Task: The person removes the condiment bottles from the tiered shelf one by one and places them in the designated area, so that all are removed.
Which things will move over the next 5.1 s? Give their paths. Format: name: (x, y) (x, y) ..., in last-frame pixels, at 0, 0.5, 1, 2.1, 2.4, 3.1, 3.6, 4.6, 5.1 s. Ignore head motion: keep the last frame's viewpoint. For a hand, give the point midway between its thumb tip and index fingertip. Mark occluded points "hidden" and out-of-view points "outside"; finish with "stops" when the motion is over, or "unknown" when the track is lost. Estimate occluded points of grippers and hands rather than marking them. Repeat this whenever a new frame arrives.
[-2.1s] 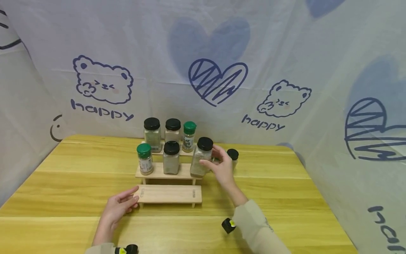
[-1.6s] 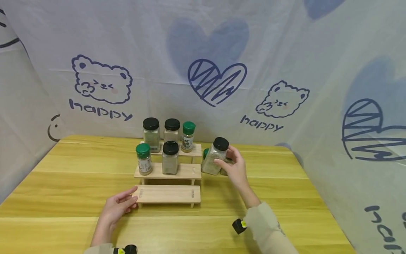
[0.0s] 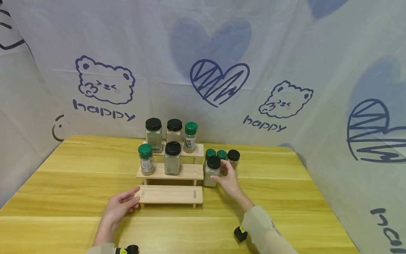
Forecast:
right hand: (213, 166) (213, 167) (213, 166) (221, 167) (224, 166) (212, 165) (197, 161) (179, 155) (175, 154)

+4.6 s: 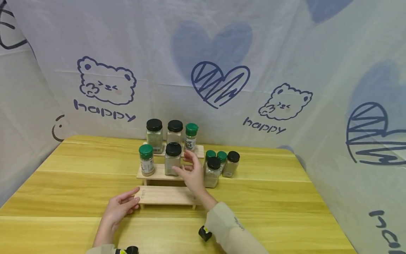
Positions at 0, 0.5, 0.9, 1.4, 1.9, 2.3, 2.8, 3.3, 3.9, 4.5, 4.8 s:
black-lidded square spice jar: (173, 159) (173, 159) (173, 160) (177, 160) (184, 163) (191, 168) (201, 172) (210, 176) (222, 180) (228, 177) (227, 175)
right hand: (179, 156) (176, 155) (177, 155) (182, 156) (189, 159) (195, 163) (205, 168) (213, 174) (224, 177) (230, 173) (229, 172)

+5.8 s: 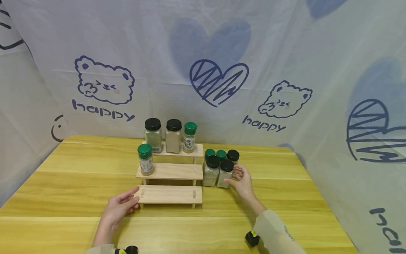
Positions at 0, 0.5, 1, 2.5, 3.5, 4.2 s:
right hand: (226, 171) (226, 170) (226, 171) (222, 177) (205, 172) (189, 167)

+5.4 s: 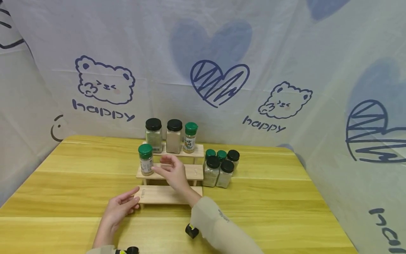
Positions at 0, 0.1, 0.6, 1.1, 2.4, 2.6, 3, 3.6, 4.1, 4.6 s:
green-capped bottle of pinkish spice: (146, 159) (146, 159) (146, 160) (146, 160) (150, 159) (150, 159) (157, 159) (170, 160) (178, 163) (187, 165)
right hand: (159, 160) (157, 159) (150, 157) (148, 159) (151, 159) (152, 159) (158, 159) (170, 160) (178, 163) (186, 166)

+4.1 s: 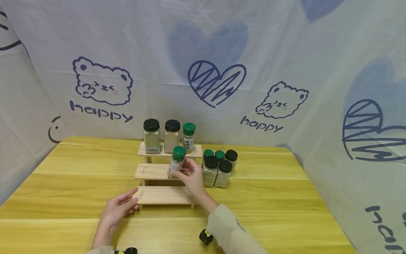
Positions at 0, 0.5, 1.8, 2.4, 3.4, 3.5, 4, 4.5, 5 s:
green-capped bottle of pinkish spice: (176, 163) (185, 166) (220, 176) (238, 178) (237, 173) stops
right hand: (176, 164) (185, 166) (216, 177) (233, 178) (233, 173) (232, 173) (230, 174) (234, 171) (238, 164)

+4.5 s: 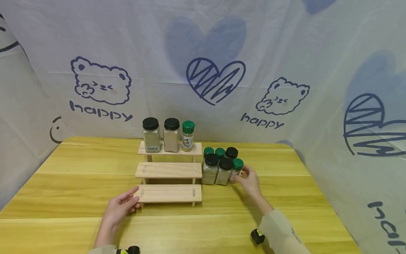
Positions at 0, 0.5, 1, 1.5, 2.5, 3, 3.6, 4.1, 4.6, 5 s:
green-capped labeled seasoning bottle: (187, 136) (187, 136) (187, 136) (187, 136) (188, 137) (192, 138) (205, 148) (213, 171) (211, 184) (212, 184)
right hand: (235, 169) (238, 162) (225, 156) (207, 148) (187, 137) (189, 139) (201, 150) (209, 172) (208, 183) (209, 183)

